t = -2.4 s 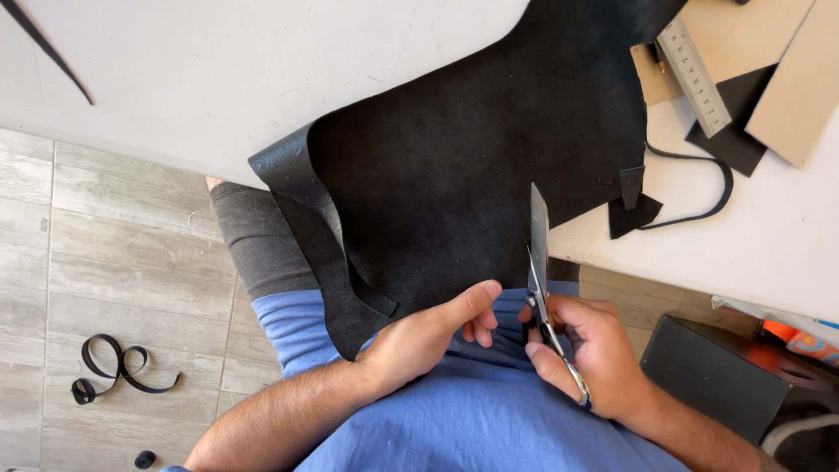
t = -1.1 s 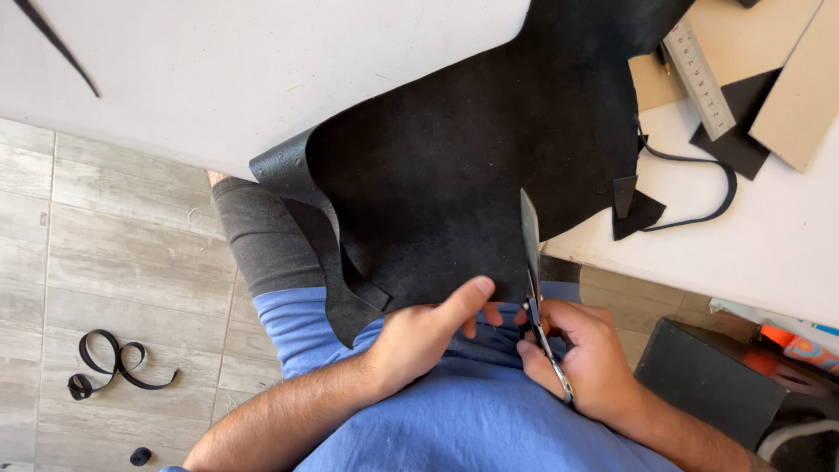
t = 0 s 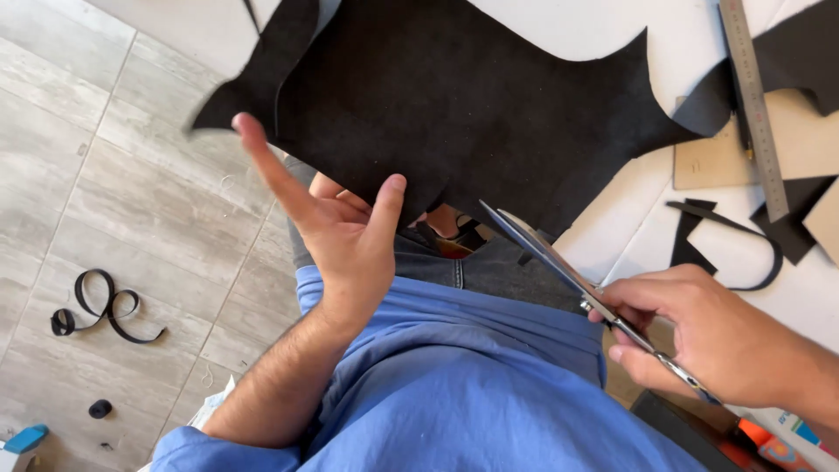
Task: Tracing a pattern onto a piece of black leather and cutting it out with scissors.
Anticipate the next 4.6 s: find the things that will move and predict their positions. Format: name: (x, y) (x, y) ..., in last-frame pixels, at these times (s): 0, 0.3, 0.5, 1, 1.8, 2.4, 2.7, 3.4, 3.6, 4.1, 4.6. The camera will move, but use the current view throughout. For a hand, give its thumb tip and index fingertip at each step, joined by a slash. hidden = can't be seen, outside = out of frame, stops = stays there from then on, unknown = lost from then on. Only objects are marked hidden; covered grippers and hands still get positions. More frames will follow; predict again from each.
large steel scissors: (596, 302) (563, 294) (562, 303) (557, 313) (559, 311) (564, 316) (563, 325) (548, 298) stops
large black leather sheet: (452, 111) (463, 129) (496, 138) (500, 160) (502, 164) (489, 164) (476, 159) (468, 159) stops
left hand: (396, 176)/(245, 132) (416, 203)/(374, 120) (453, 241)/(404, 134) (458, 258)/(410, 153) (464, 263)/(421, 158) (454, 242)/(394, 142) (452, 244)/(393, 141) (458, 252)/(397, 148) (458, 253)/(400, 149) stops
right hand: (616, 342)/(597, 332) (577, 335)/(568, 330) (573, 350)/(565, 341) (561, 350)/(553, 323) (565, 340)/(562, 321) (568, 343)/(567, 334) (566, 351)/(561, 339) (549, 329)/(553, 312) (553, 332)/(552, 313) (557, 340)/(555, 318) (554, 332)/(558, 313)

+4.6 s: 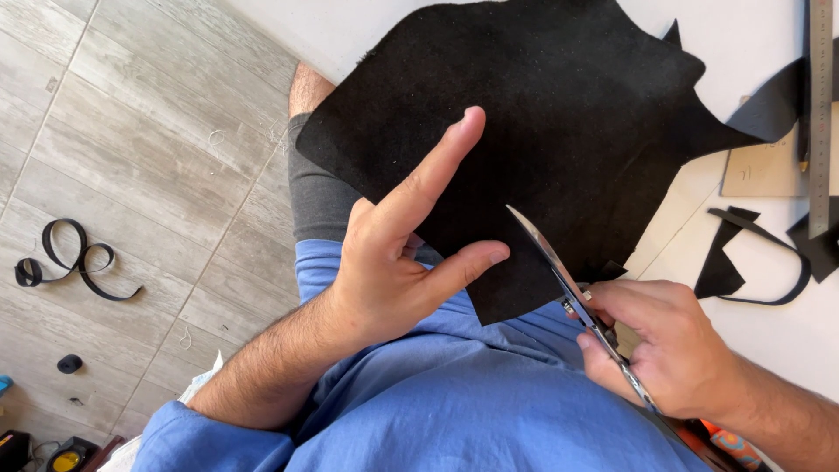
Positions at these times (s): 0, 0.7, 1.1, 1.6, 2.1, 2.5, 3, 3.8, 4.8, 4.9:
large steel scissors: (578, 302) (580, 301) (580, 295) (578, 299) (575, 290) (571, 288) (572, 287) (572, 288) (603, 388) (619, 395)
large black leather sheet: (531, 144) (542, 143) (546, 143) (549, 140) (544, 147) (545, 148) (551, 149) (549, 143) (664, 156) (653, 157)
left hand: (505, 248)/(456, 127) (515, 265)/(461, 128) (516, 265)/(460, 132) (516, 265)/(451, 128) (509, 253)/(433, 126) (511, 253)/(435, 125) (518, 264)/(441, 131) (515, 256)/(442, 127) (585, 224)/(586, 155) (585, 220)/(541, 126)
right hand: (580, 333)/(586, 313) (581, 333)/(581, 315) (578, 324)/(578, 301) (574, 325)/(575, 307) (565, 331)/(566, 296) (575, 317)/(567, 298) (569, 329)/(567, 299) (564, 328)/(563, 288) (593, 428)/(573, 400) (600, 433)/(585, 402)

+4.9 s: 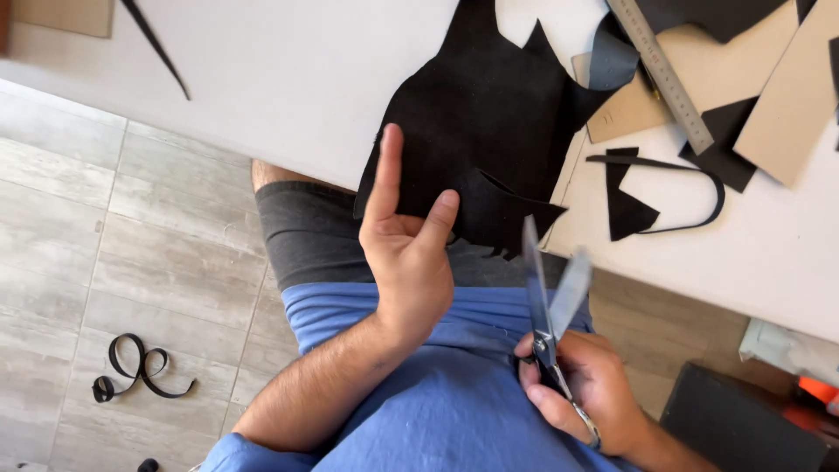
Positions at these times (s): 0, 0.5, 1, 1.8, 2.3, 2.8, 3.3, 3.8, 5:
large steel scissors: (547, 346) (696, 235) (723, 242) (538, 292) (531, 290) (527, 283) (532, 280) (528, 280) (526, 264)
large black leather sheet: (482, 131) (525, 151) (500, 141) (484, 133) (480, 126) (478, 121) (482, 127) (479, 124) (479, 114)
left hand: (451, 198)/(388, 136) (515, 276)/(458, 177) (517, 257)/(437, 141) (512, 246)/(467, 155) (510, 242)/(464, 155) (509, 248)/(459, 163) (511, 262)/(468, 176) (507, 259)/(462, 175) (503, 258)/(463, 173)
right hand: (531, 385)/(523, 362) (619, 262)/(631, 226) (633, 268)/(651, 223) (528, 325)/(523, 314) (519, 317)/(517, 310) (513, 316)/(512, 308) (515, 311)/(507, 295) (517, 315)/(510, 304) (514, 299)/(506, 289)

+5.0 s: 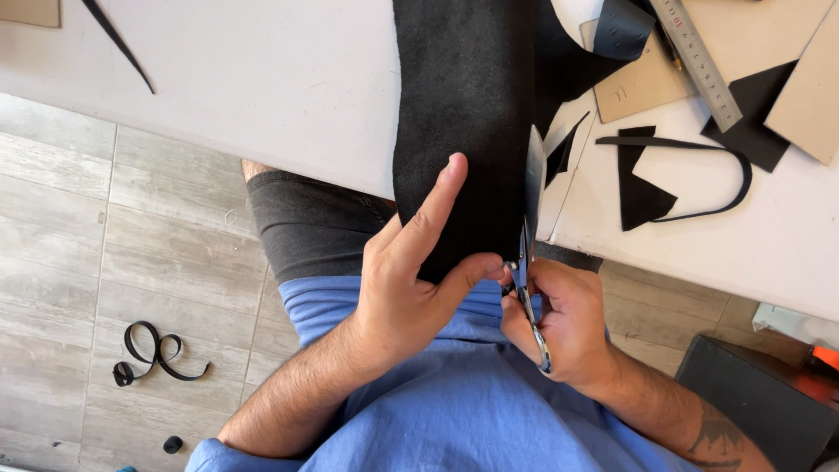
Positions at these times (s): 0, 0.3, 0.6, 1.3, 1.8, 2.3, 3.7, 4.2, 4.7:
large steel scissors: (526, 260) (512, 245) (499, 238) (494, 217) (495, 272) (499, 310) (586, 246) (591, 228) (601, 221)
large black leather sheet: (469, 98) (449, 85) (432, 81) (435, 75) (406, 27) (381, 43) stops
small rectangular black leather piece: hidden hidden hidden hidden (470, 83) (491, 87) (511, 223) (502, 222) (494, 226)
left hand: (499, 258)/(452, 168) (491, 244)/(429, 146) (472, 240)/(412, 150) (465, 218)/(411, 128) (316, 47)/outside (452, 106)/(495, 26) (474, 247)/(486, 203) (456, 253)/(466, 192) (454, 258)/(475, 210)
right hand: (514, 296)/(505, 287) (499, 290)/(499, 289) (488, 285)/(486, 282) (482, 264)/(470, 254) (483, 315)/(475, 296) (490, 349)/(473, 300) (520, 298)/(529, 249) (525, 278)/(537, 238) (535, 273)/(542, 228)

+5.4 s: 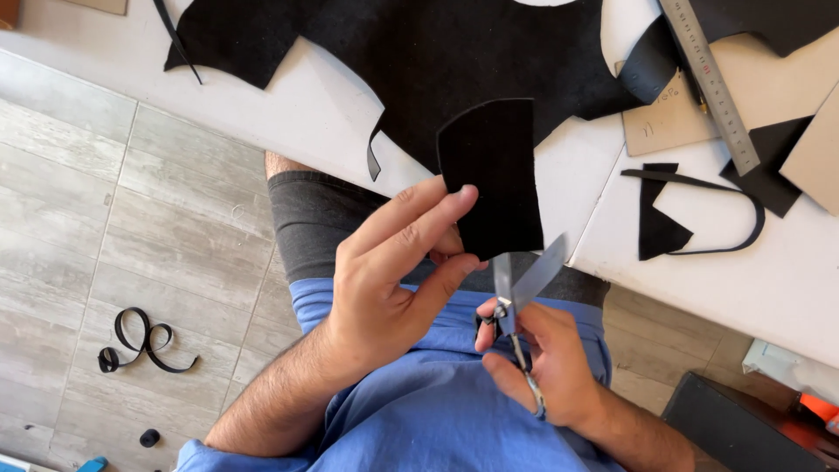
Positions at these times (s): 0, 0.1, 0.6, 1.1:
large steel scissors: (507, 312) (499, 316) (497, 302) (493, 300)
right hand: (482, 355)/(479, 315) (477, 359)/(475, 317) (476, 333)/(472, 300) (475, 330)/(474, 304)

